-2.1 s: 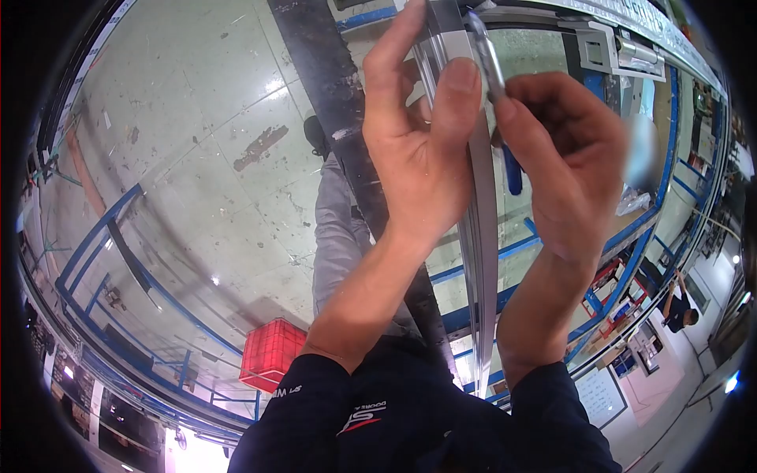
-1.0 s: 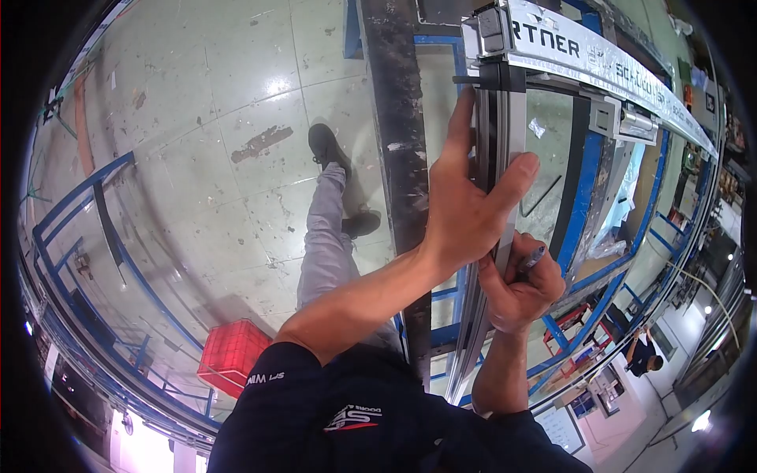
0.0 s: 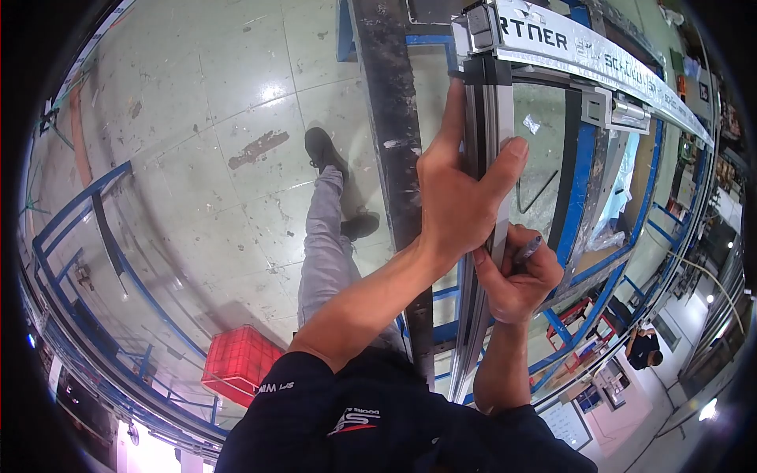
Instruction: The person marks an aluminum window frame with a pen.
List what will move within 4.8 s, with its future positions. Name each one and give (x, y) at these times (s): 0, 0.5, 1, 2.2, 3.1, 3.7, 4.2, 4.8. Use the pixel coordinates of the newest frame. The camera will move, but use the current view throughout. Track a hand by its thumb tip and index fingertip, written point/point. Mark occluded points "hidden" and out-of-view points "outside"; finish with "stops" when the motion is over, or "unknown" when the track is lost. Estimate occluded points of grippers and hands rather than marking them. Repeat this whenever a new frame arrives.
silver pen with blue cap: (526, 251) (529, 249) (525, 247) (536, 236) (519, 151) (515, 139) (513, 145) (514, 150)
right hand: (478, 253)/(498, 223) (477, 251)/(498, 222) (478, 253)/(498, 221) (501, 246)/(513, 213) (529, 144)/(514, 141) (522, 124)/(507, 122) (517, 116)/(504, 114) (516, 116)/(504, 115)

